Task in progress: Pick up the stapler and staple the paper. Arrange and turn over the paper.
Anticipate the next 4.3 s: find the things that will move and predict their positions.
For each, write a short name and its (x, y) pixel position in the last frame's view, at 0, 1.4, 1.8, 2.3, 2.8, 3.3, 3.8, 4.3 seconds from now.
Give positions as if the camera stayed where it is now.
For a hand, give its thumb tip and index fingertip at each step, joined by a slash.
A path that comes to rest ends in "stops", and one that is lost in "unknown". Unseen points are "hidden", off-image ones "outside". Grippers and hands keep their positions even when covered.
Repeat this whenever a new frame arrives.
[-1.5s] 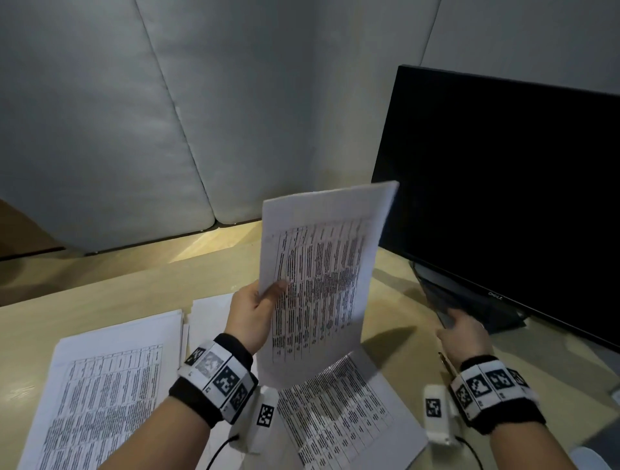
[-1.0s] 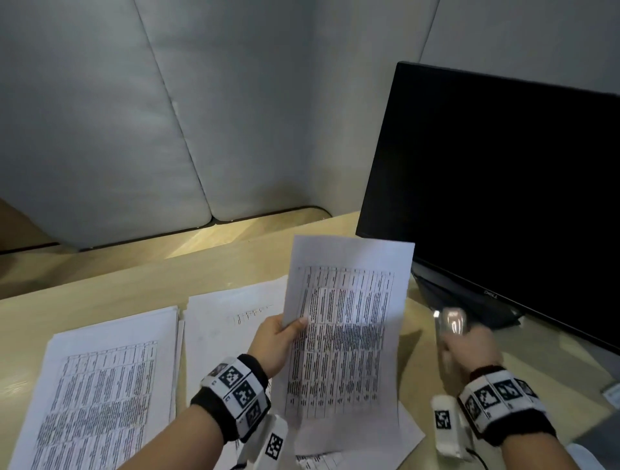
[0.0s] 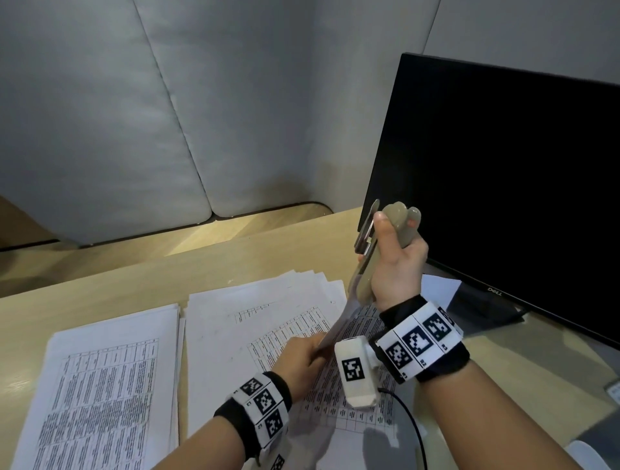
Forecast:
beige stapler: (384, 242) (440, 368) (440, 368) (440, 368) (440, 368) (433, 360) (426, 352) (419, 343)
set of printed sheets: (363, 359) (155, 393) (108, 416) (96, 414) stops
set of printed sheets: (286, 344) (286, 344) (286, 344) (277, 385) (286, 385) (293, 359) (322, 385) (329, 401)
left hand: (324, 351)/(337, 356) (112, 352)/(108, 355) (62, 411)/(29, 399) (193, 350)/(186, 323) (249, 358)/(232, 333) (262, 331)/(253, 321) (323, 312)/(319, 316) (312, 306)/(305, 322)
right hand: (376, 213)/(368, 222) (212, 363)/(222, 312) (157, 410)/(168, 387) (289, 335)/(307, 310) (312, 346)/(341, 317) (341, 292)/(338, 282) (362, 314)/(362, 313) (405, 340)/(425, 341)

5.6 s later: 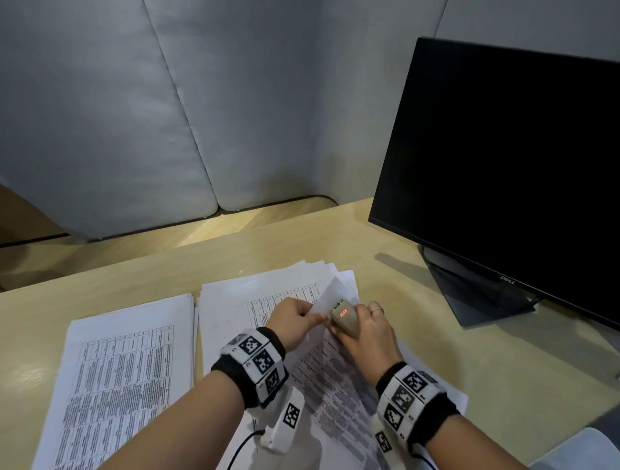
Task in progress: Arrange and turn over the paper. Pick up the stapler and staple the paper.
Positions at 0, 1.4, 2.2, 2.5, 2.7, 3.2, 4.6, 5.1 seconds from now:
beige stapler: (347, 322) (342, 338) (354, 328) (353, 330) (354, 333) (365, 342) outside (495, 368)
set of printed sheets: (344, 388) (367, 394) (358, 394) (350, 398) (346, 401) (348, 404) (346, 388) (374, 382)
left hand: (324, 311)/(319, 325) (328, 328)/(316, 338) (335, 332)/(328, 338) (331, 331)/(327, 335) (331, 334)/(328, 336) (333, 336)/(330, 338) (291, 326)/(281, 325) (315, 315)/(331, 275)
right hand: (330, 324)/(348, 308) (326, 334)/(343, 325) (330, 327)/(345, 322) (329, 331)/(340, 325) (329, 333)/(338, 330) (337, 330)/(342, 330) outside (505, 362)/(508, 356)

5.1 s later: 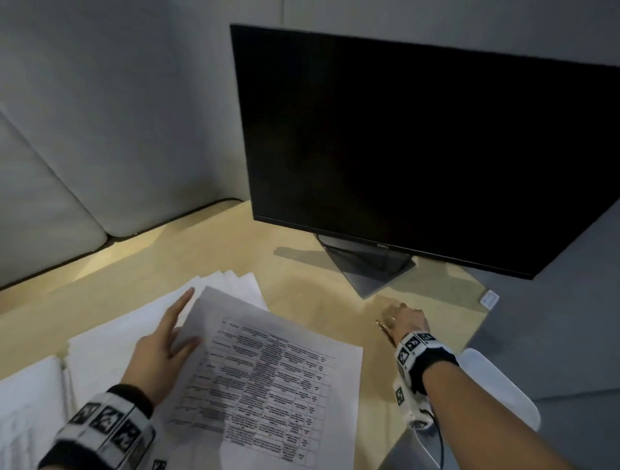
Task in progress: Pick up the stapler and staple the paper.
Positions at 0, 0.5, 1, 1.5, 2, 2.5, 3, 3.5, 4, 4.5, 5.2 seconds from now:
beige stapler: (390, 325) (377, 332) (377, 332) hidden hidden hidden (386, 333) (254, 189) (170, 236) (255, 208) (349, 326)
set of printed sheets: (260, 390) (233, 382) (230, 386) (218, 333) (215, 298) (224, 297) (213, 335) (231, 338) (227, 343) (234, 348) (231, 350)
left hand: (202, 336)/(203, 291) (203, 314)/(199, 275) (202, 317)/(210, 285) (165, 314)/(161, 300) (173, 310)/(155, 285) (186, 301)/(179, 284) (189, 320)/(187, 332) (205, 329)/(208, 325) (205, 343)/(208, 347) (192, 354)/(199, 350) (194, 346)/(193, 347)
right hand: (397, 317)/(400, 310) (262, 310)/(249, 290) (256, 329)/(256, 330) (268, 282)/(276, 243) (266, 284)/(266, 258) (268, 287)/(266, 274) (384, 324)/(395, 332) (227, 168)/(249, 163) (142, 192)/(162, 208) (242, 179)/(267, 180) (344, 324)/(353, 310)

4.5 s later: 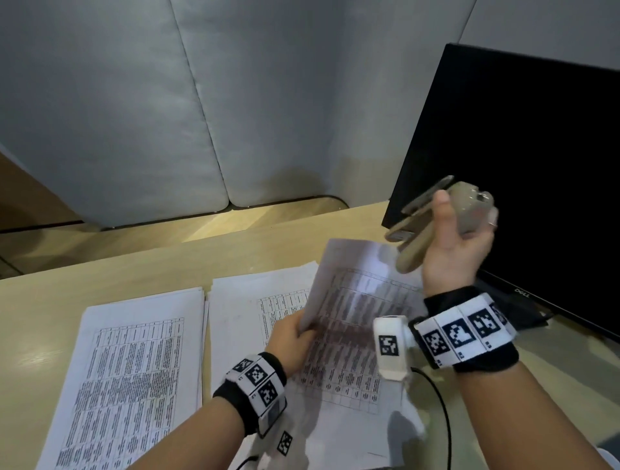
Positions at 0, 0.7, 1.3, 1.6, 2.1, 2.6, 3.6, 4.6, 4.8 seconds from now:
beige stapler: (438, 221) (452, 362) (468, 374) (468, 374) (468, 374) (468, 374) (468, 374) (385, 314) (359, 317)
set of printed sheets: (358, 339) (352, 339) (193, 360) (136, 389) (129, 377) stops
set of printed sheets: (286, 315) (286, 315) (286, 315) (286, 315) (286, 315) (283, 340) (280, 328) (358, 374) (348, 377)
left hand: (312, 328)/(320, 327) (314, 322)/(312, 322) (141, 327)/(136, 330) (87, 384)/(67, 384) (179, 340)/(167, 311) (252, 319)/(228, 309) (284, 284)/(270, 250) (338, 291)/(331, 304) (335, 289)/(323, 307)
right hand: (443, 192)/(452, 197) (450, 358)/(461, 347) (244, 334)/(248, 294) (195, 376)/(205, 339) (273, 323)/(294, 299) (317, 327)/(354, 304) (336, 309)/(335, 293) (368, 320)/(382, 306) (344, 321)/(361, 305)

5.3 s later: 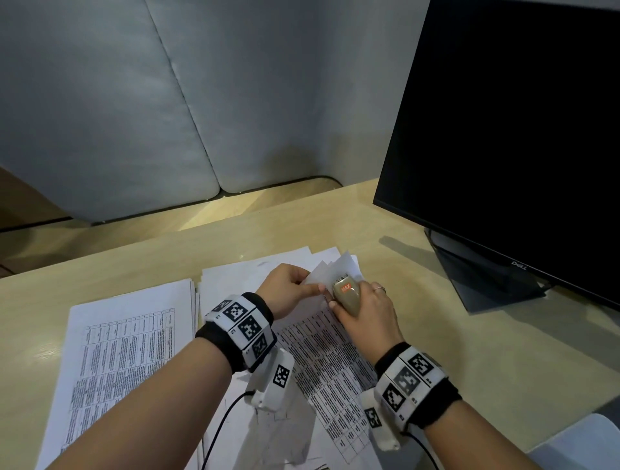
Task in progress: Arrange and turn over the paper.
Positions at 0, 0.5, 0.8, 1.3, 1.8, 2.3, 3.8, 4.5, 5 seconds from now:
beige stapler: (348, 296) (346, 296) (341, 303) (340, 308) (353, 307) (446, 350) (542, 381) (472, 351) (472, 351)
set of printed sheets: (329, 368) (334, 369) (335, 371) (334, 374) (333, 377) (335, 379) (343, 376) (346, 367) (333, 360)
left hand: (327, 286)/(318, 298) (330, 287)/(311, 303) (324, 291)/(307, 304) (324, 294)/(303, 303) (329, 303)/(308, 310) (305, 301)/(300, 313) (294, 311)/(292, 264) (318, 293)/(326, 262) (303, 269)/(306, 283)
right hand: (329, 297)/(350, 280) (323, 295)/(343, 290) (322, 302)/(339, 299) (321, 304)/(342, 304) (327, 306)/(338, 303) (435, 314)/(435, 326) (525, 373)/(549, 358) (373, 302)/(379, 270) (357, 294)/(348, 300)

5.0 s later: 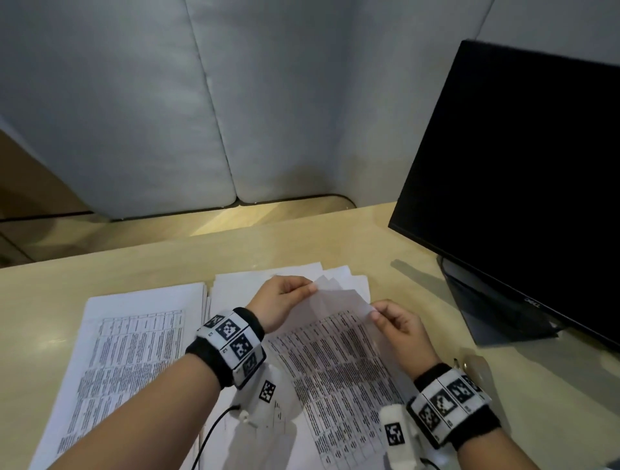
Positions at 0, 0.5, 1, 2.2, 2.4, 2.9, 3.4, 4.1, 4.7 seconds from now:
beige stapler: (475, 375) (475, 375) (475, 375) hidden hidden (463, 374) (476, 353) (403, 246) (460, 265)
set of printed sheets: (339, 378) (344, 385) (336, 386) (349, 290) (356, 285) (352, 323) (358, 333) (368, 335) (351, 351)
left hand: (317, 284)/(319, 298) (325, 283)/(328, 295) (319, 278)/(316, 299) (313, 283)/(312, 262) (319, 279)/(309, 261) (320, 284)/(323, 283) (331, 303)/(329, 305) (348, 329)/(349, 336) (320, 326)/(319, 323)
right hand: (367, 314)/(359, 319) (368, 311)/(364, 299) (355, 310)/(353, 310) (396, 289)/(399, 267) (403, 285)/(404, 266) (461, 327)/(469, 330) (465, 338)/(477, 345) (405, 201)/(400, 214) (450, 230)/(469, 246)

